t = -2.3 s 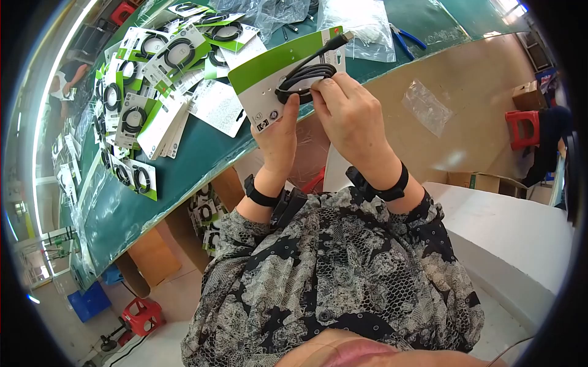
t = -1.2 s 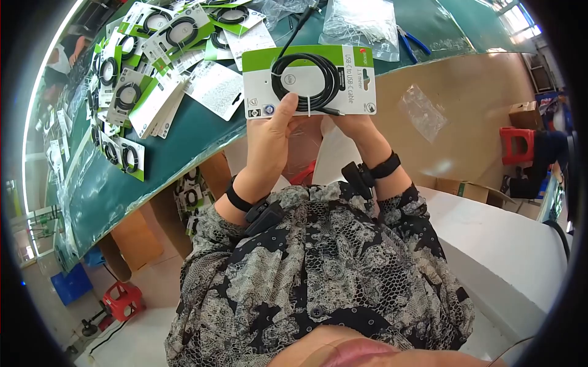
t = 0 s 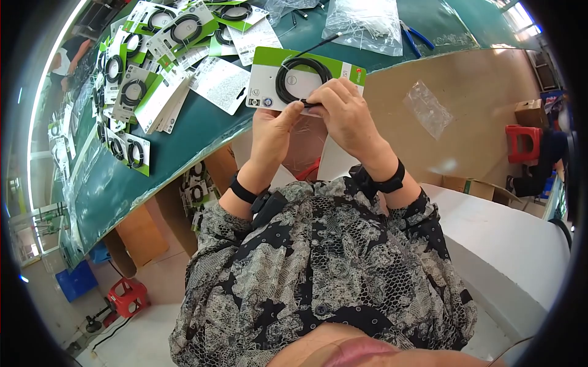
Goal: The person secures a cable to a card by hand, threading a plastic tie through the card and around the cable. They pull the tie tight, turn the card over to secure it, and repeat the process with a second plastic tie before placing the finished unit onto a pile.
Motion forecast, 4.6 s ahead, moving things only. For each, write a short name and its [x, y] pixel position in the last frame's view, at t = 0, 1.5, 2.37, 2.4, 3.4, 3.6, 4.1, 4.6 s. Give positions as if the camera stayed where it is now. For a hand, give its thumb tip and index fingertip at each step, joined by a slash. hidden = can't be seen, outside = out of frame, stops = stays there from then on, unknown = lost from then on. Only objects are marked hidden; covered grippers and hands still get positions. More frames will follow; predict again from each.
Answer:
green and white card with coiled black cable: [304, 81] [369, 95] [373, 117] [373, 117] [359, 126] [360, 131] [370, 150] [378, 172]
white plastic zip tie: [304, 102] hidden [349, 118] [349, 118] [334, 128] [335, 132] [344, 150] [349, 168]
left hand: [298, 104]/[294, 89] [234, 109]/[240, 97] [242, 128]/[247, 111] [242, 128]/[246, 111] [224, 142]/[224, 110] [223, 149]/[223, 116] [228, 175]/[224, 141] [238, 191]/[232, 152]
right hand: [316, 108]/[311, 98] [383, 102]/[375, 96] [379, 107]/[378, 113] [379, 106]/[379, 114] [365, 110]/[366, 118] [365, 115]/[367, 123] [376, 133]/[375, 141] [390, 140]/[378, 156]

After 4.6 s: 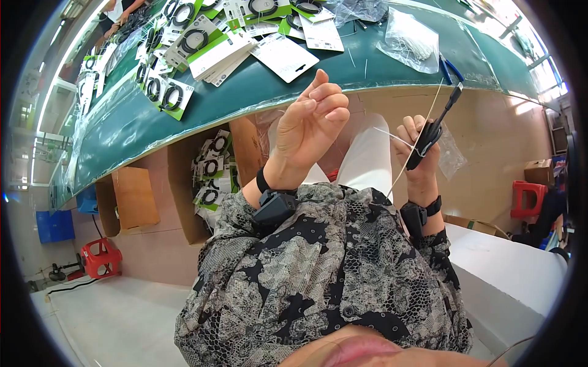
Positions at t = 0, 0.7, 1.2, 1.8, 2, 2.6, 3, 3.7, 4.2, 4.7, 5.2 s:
green and white card with coiled black cable: [421, 141] [400, 125] [404, 118] [376, 46] [350, 52] [351, 57] stops
white plastic zip tie: [395, 137] [375, 125] [380, 117] [369, 80] [365, 70] stops
left hand: [313, 106]/[319, 72] [328, 109]/[327, 57] [341, 100]/[339, 63] [316, 78]/[330, 61] [327, 100]/[345, 80] [372, 132]/[369, 117] [371, 129]/[367, 118] [370, 138]/[362, 133] [369, 135]/[361, 131] [368, 130]/[366, 130] [368, 126]/[368, 126]
right hand: [431, 120]/[421, 129] [405, 103]/[400, 113] [407, 96]/[402, 107] [406, 37]/[397, 40] [373, 54]/[373, 63] [387, 90]/[384, 84] [384, 91]/[380, 86] [376, 90]/[382, 95] [392, 85]/[400, 89] [404, 85]/[400, 91] [381, 75]/[375, 77]

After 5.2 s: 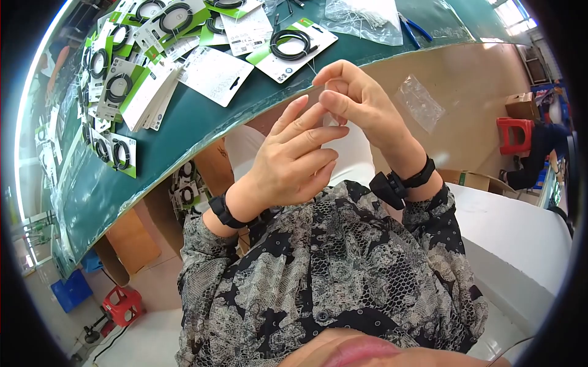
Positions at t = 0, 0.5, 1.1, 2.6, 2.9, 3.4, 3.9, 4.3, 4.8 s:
green and white card with coiled black cable: [290, 49] [290, 49] [290, 49] [290, 49] [289, 46] [292, 63] [283, 59] [293, 80] [294, 77]
left hand: [324, 158]/[324, 160] [298, 131]/[303, 127] [226, 99]/[205, 76] [278, 223]/[264, 150] [252, 217]/[241, 155] [226, 115]/[230, 94] [263, 88]/[268, 78] [253, 91]/[256, 77] [247, 104]/[262, 89]
right hand: [328, 90]/[321, 89] [311, 81]/[290, 66] [258, 54]/[251, 54] [329, 70]/[323, 66] [289, 58]/[289, 48] [303, 93]/[295, 85] [324, 71]/[317, 59] [346, 24]/[349, 3] [314, 74]/[304, 54]

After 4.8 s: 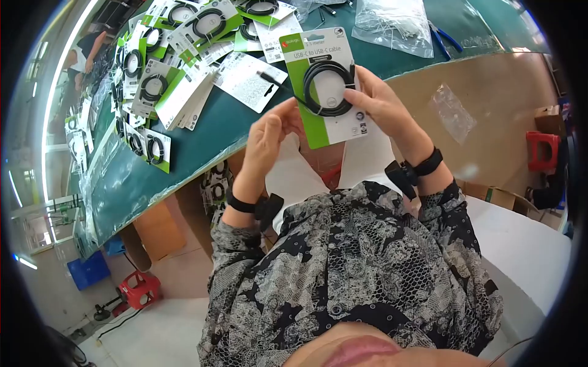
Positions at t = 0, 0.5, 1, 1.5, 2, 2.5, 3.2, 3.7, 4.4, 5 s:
green and white card with coiled black cable: [326, 87] [312, 95] [317, 96] [298, 110] [308, 89] [300, 64] [272, 68] [271, 68] [270, 67] [315, 72]
white plastic zip tie: [350, 86] [323, 76] [318, 78] [291, 92] [307, 80] [326, 66] [315, 62] [313, 62] [312, 62] [298, 54]
white plastic zip tie: hidden hidden hidden hidden hidden hidden [295, 104] [294, 105] [292, 108] [345, 69]
left hand: [280, 114]/[295, 100] [288, 96]/[299, 87] [299, 112]/[304, 101] [283, 121]/[282, 109] [283, 106]/[290, 98] [270, 92]/[287, 91] [277, 99]/[283, 100] [275, 101]/[281, 101] [274, 100]/[281, 100] [293, 91]/[300, 80]
right hand: [344, 88]/[335, 66] [340, 93]/[339, 63] [343, 121]/[330, 112] [395, 82]/[392, 71] [389, 39]/[388, 39] [351, 80]/[349, 75] [316, 110]/[312, 105] [316, 115]/[312, 109] [312, 115]/[307, 108] [332, 92]/[334, 82]

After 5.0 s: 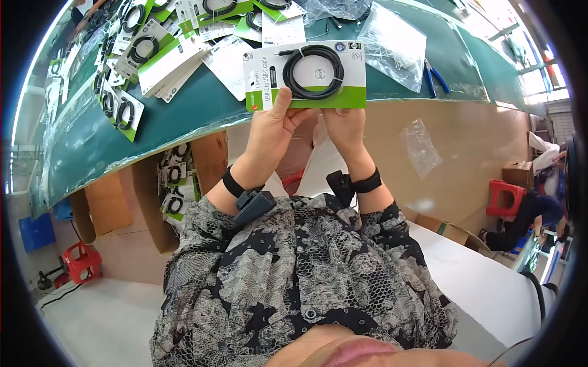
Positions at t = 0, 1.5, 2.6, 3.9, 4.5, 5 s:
green and white card with coiled black cable: [307, 75] [322, 166] [327, 180] [293, 77] [288, 79] [299, 91]
white plastic zip tie: [300, 53] [376, 125] [372, 115] [300, 53] [300, 58] [325, 77]
white plastic zip tie: [338, 80] hidden hidden [306, 118] [302, 120] [306, 122]
left hand: [284, 86]/[293, 79] [316, 172]/[326, 140] [324, 189]/[324, 143] [277, 97]/[272, 82] [278, 103]/[269, 87] [290, 115]/[289, 106]
right hand: [319, 98]/[323, 89] [284, 135]/[273, 119] [301, 177]/[287, 158] [318, 101]/[319, 96] [313, 109]/[314, 104] [311, 104]/[317, 102]

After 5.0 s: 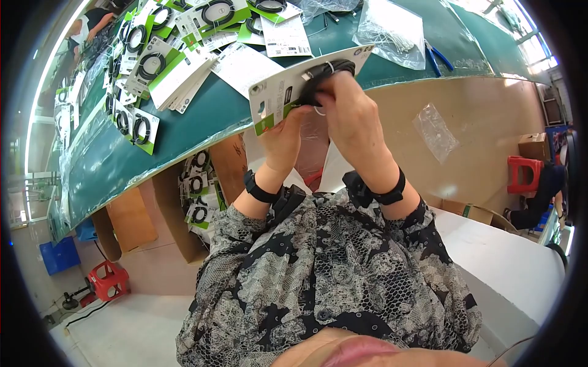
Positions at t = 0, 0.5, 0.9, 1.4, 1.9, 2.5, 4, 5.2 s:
green and white card with coiled black cable: [308, 83] [320, 86] [318, 83] [314, 86] [321, 87] [320, 78] [321, 72] [317, 65]
white plastic zip tie: [330, 67] [313, 60] [311, 58] [320, 65] [336, 74] [340, 71] [352, 60] [349, 57]
white plastic zip tie: [319, 110] [314, 118] [315, 106] [317, 108] [324, 107] [308, 91] [339, 89] hidden
white plastic zip tie: hidden hidden hidden hidden hidden hidden [357, 92] [338, 84]
left hand: [302, 107]/[300, 98] [294, 105]/[304, 93] [290, 100]/[302, 92] [302, 107]/[305, 95] [305, 102]/[309, 93] [316, 105]/[317, 91] [309, 92]/[321, 87] [312, 91]/[317, 93]
right hand: [320, 92]/[326, 89] [328, 100]/[334, 73] [331, 99]/[338, 77] [358, 81]/[361, 66] [351, 95]/[356, 66] [342, 86]/[341, 85] [380, 93]/[377, 87] [346, 101]/[340, 91]

